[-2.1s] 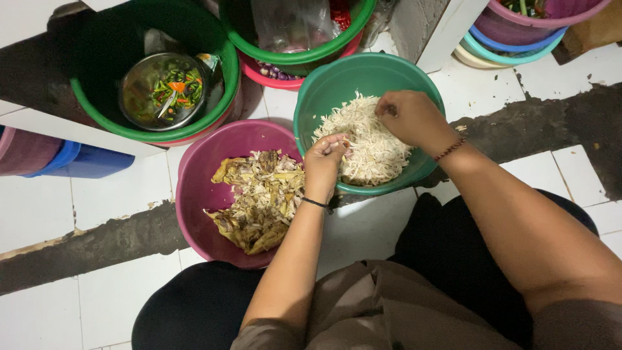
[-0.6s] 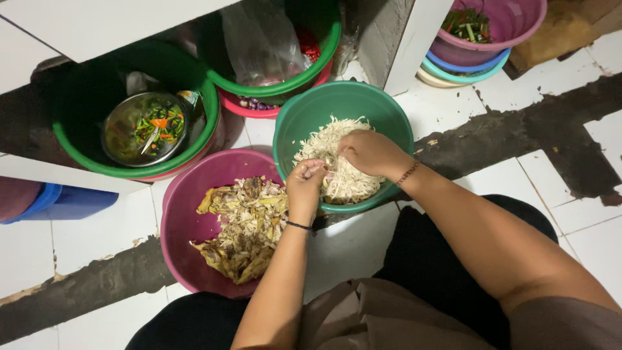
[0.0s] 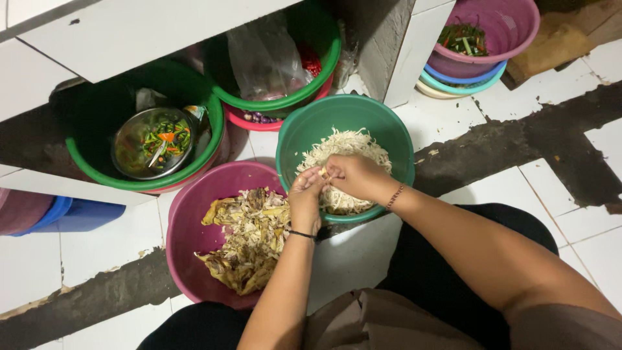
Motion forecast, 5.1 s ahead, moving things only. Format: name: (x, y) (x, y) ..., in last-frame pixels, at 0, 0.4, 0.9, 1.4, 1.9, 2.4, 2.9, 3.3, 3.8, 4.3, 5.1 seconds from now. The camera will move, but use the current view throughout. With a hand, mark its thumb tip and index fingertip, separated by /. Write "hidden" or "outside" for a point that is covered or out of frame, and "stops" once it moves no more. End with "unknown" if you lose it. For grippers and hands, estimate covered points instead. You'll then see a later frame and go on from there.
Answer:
small piece of cooked chicken: (323, 172) (326, 173) (320, 174) (335, 178) (332, 185) hidden hidden hidden hidden hidden hidden
left hand: (324, 179)/(320, 168) (323, 180)/(325, 175) (319, 181)/(321, 176) (332, 179)/(333, 175) (339, 189)/(335, 187) (275, 207)/(285, 167) (193, 295)/(180, 260) (177, 327)/(152, 286) (180, 326)/(161, 287) (187, 324)/(170, 284) (192, 324)/(175, 282)
right hand: (331, 183)/(333, 174) (332, 176)/(331, 169) (353, 155)/(353, 150) (342, 171)/(339, 162) (353, 154)/(348, 147) (349, 163)/(337, 147) (282, 217)/(273, 212) (254, 233)/(254, 237) (263, 225)/(272, 228) (275, 227)/(278, 220) (249, 194)/(247, 181)

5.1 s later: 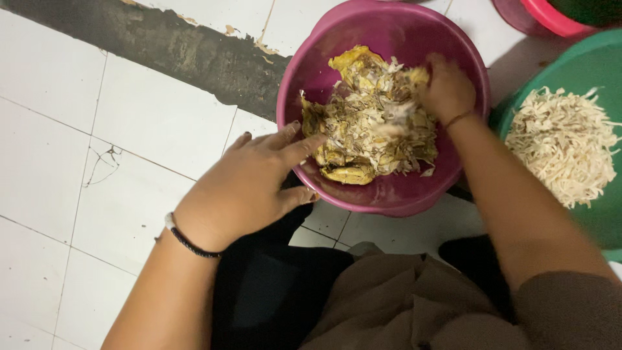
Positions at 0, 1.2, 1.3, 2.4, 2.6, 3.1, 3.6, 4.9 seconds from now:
small piece of cooked chicken: hidden (369, 117) (366, 118) (517, 148) (519, 161) (536, 165) (544, 180) (546, 163)
left hand: (312, 197)/(324, 133) (316, 192)/(331, 135) (320, 169)/(322, 122) (512, 140)/(521, 125) (515, 154)/(530, 136) (527, 170)/(542, 150) (534, 180)/(554, 151) (540, 175)/(543, 170)
right hand: (411, 85)/(423, 67) (369, 118)/(364, 110) (371, 117)/(365, 110) (586, 156)/(588, 147) (587, 170)/(568, 164) (586, 181)/(584, 173) (566, 187)/(565, 177) (585, 185)/(600, 167)

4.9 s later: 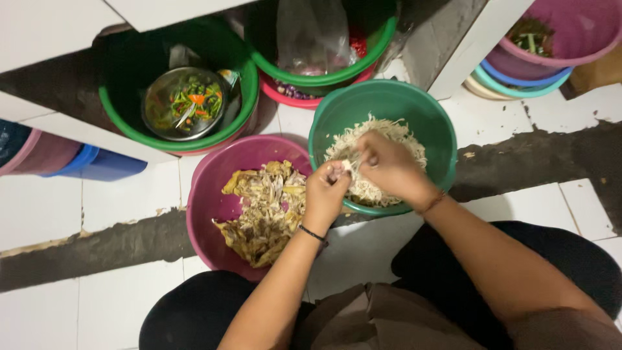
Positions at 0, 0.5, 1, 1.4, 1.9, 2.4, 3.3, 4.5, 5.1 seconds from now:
small piece of cooked chicken: (346, 166) (356, 170) (353, 165) (354, 163) (359, 166) hidden hidden hidden hidden
left hand: (349, 174)/(349, 170) (356, 177)/(356, 172) (348, 173)/(351, 169) (351, 172)/(353, 166) (355, 173)/(358, 168) (362, 182)/(368, 170) (176, 276)/(155, 241) (189, 294)/(176, 257) (218, 241)/(200, 226)
right hand: (363, 167)/(362, 153) (365, 171)/(363, 163) (368, 162)/(363, 159) (374, 161)/(376, 153) (366, 168)/(363, 160) (387, 152)/(387, 146) (298, 210)/(293, 208) (295, 219)/(290, 212) (264, 193)/(259, 189)

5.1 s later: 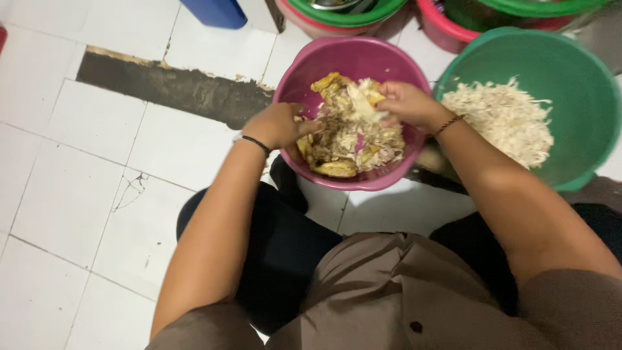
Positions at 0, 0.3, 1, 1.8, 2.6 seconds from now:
large chicken piece with yellow skin: (364, 99) (361, 86) (427, 117) (444, 122) (445, 123)
left hand: (318, 129)/(300, 109) (366, 82)/(365, 80) (437, 119)/(435, 106) (451, 134)/(448, 117) (449, 134)/(445, 120)
right hand: (375, 107)/(370, 101) (378, 116)/(374, 91) (458, 118)/(457, 104) (475, 132)/(478, 120) (479, 128)/(477, 119)

